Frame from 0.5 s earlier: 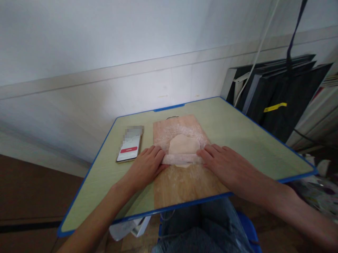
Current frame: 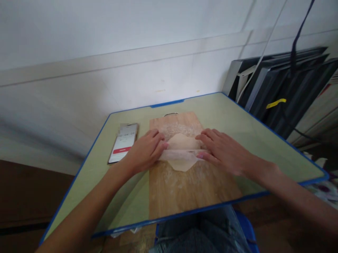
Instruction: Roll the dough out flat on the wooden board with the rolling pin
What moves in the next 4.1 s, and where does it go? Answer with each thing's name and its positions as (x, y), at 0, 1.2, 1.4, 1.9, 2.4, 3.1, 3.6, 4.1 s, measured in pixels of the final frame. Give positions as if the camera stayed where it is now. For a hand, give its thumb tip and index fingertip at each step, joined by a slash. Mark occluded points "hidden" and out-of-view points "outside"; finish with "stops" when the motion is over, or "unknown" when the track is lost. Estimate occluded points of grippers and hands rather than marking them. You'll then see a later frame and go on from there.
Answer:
floured wooden rolling pin: (181, 155) (184, 168) (183, 173) (189, 169) (189, 151) (192, 157) (198, 163) (197, 158)
left hand: (168, 143)/(165, 145) (173, 174)/(172, 146) (175, 188)/(172, 155) (168, 185)/(170, 173) (174, 172)/(172, 165) (178, 184)/(180, 163) unknown
right hand: (196, 154)/(197, 144) (199, 179)/(191, 156) (201, 180)/(191, 160) (211, 161)/(204, 159) (184, 127)/(180, 124) (182, 128)/(178, 118) (193, 131)/(184, 122) (209, 134)/(199, 132)

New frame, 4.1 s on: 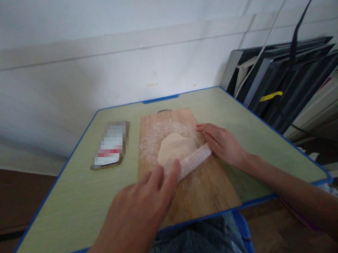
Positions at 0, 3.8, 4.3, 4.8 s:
floured wooden rolling pin: (192, 162) (180, 128) (177, 139) (170, 128)
left hand: (156, 189)/(176, 164) (171, 114)/(168, 112) (167, 135)/(161, 135) (162, 116)/(162, 116)
right hand: (205, 135)/(195, 131) (186, 115)/(185, 113) (185, 144)/(183, 130) (175, 113)/(176, 111)

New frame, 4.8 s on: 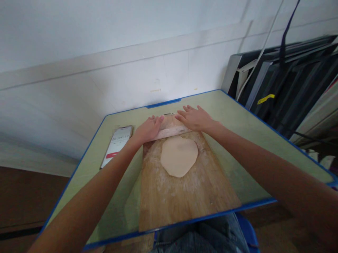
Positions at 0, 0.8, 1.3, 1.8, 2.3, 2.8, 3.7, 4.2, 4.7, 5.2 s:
floured wooden rolling pin: (172, 131) (169, 136) (173, 138) (168, 134) (175, 139) (170, 134) stops
left hand: (164, 120)/(164, 120) (166, 139)/(163, 130) (176, 153)/(166, 135) (164, 135)/(161, 135) (178, 155)/(168, 134) (164, 133)/(165, 133) (174, 144)/(170, 132) (168, 137)/(167, 134) (174, 141)/(170, 130) (169, 133)/(169, 131)
right hand: (176, 117)/(177, 114) (166, 121)/(165, 120) (174, 125)/(175, 127) (162, 120)/(161, 119) (174, 128)/(176, 129) (165, 122)/(162, 118) (169, 125)/(171, 127) (168, 124)/(167, 125) (170, 125)/(170, 127) (166, 124)/(168, 126)

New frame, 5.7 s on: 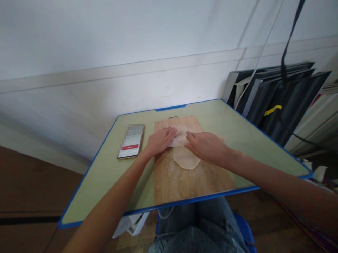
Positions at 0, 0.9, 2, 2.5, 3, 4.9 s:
floured wooden rolling pin: (182, 141) (187, 144) (185, 145) (182, 145) (182, 146) (183, 151)
left hand: (175, 129)/(175, 135) (187, 119)/(181, 117) (176, 122)/(180, 121) (173, 123)/(179, 120) unknown
right hand: (186, 145)/(188, 143) (185, 158)/(183, 138) (183, 164)/(177, 137) (175, 168)/(175, 147) (174, 169)/(172, 149) (167, 160)/(169, 136)

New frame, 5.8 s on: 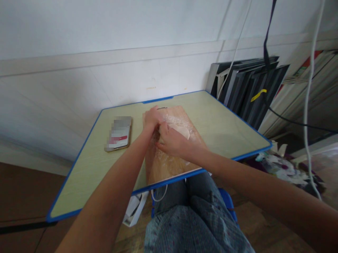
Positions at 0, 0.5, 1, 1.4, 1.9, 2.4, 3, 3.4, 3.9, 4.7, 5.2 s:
floured wooden rolling pin: (168, 141) (166, 142) (163, 140) (161, 140) (156, 141) (155, 140) (154, 140) (155, 140) (173, 139) (178, 142) (180, 143)
left hand: (162, 115)/(160, 112) (160, 113)/(159, 109) (155, 117)/(157, 107) (152, 119)/(154, 109) (150, 121)/(155, 114) (152, 122)/(154, 115) (151, 122)/(152, 116) (148, 122)/(149, 120) (153, 125)/(157, 125) (158, 135)/(153, 144) (157, 139)/(151, 148)
right hand: (160, 142)/(159, 124) (161, 143)/(157, 124) (157, 141)/(152, 132) (157, 140)/(151, 132) (154, 141)/(148, 134) (151, 141)/(146, 135) (147, 144)/(143, 138) (154, 150)/(144, 142) (190, 147)/(187, 145) (195, 128)/(198, 135) (197, 131)/(202, 137)

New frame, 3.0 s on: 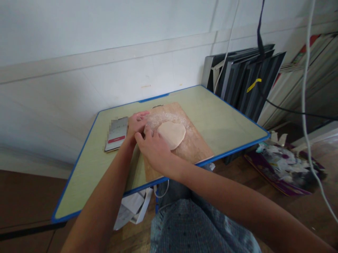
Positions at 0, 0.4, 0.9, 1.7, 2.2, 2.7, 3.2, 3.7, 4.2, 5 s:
floured wooden rolling pin: (151, 138) (151, 138) (170, 135) (175, 138) (177, 140) (178, 146) (172, 138) (168, 136) (169, 137) (172, 137)
left hand: (147, 121)/(148, 114) (144, 121)/(145, 118) (149, 123)/(153, 123) (154, 133)/(151, 142) (153, 137)/(149, 146) (156, 147)/(154, 149) (154, 146)/(153, 153) (152, 141)/(148, 153) stops
right hand: (144, 143)/(140, 137) (150, 147)/(141, 141) (186, 143)/(183, 141) (191, 124)/(194, 130) (194, 127)/(199, 132) (195, 133)/(196, 137) (185, 119)/(189, 124) (177, 117)/(172, 112) (182, 118)/(176, 111) (187, 122)/(182, 109)

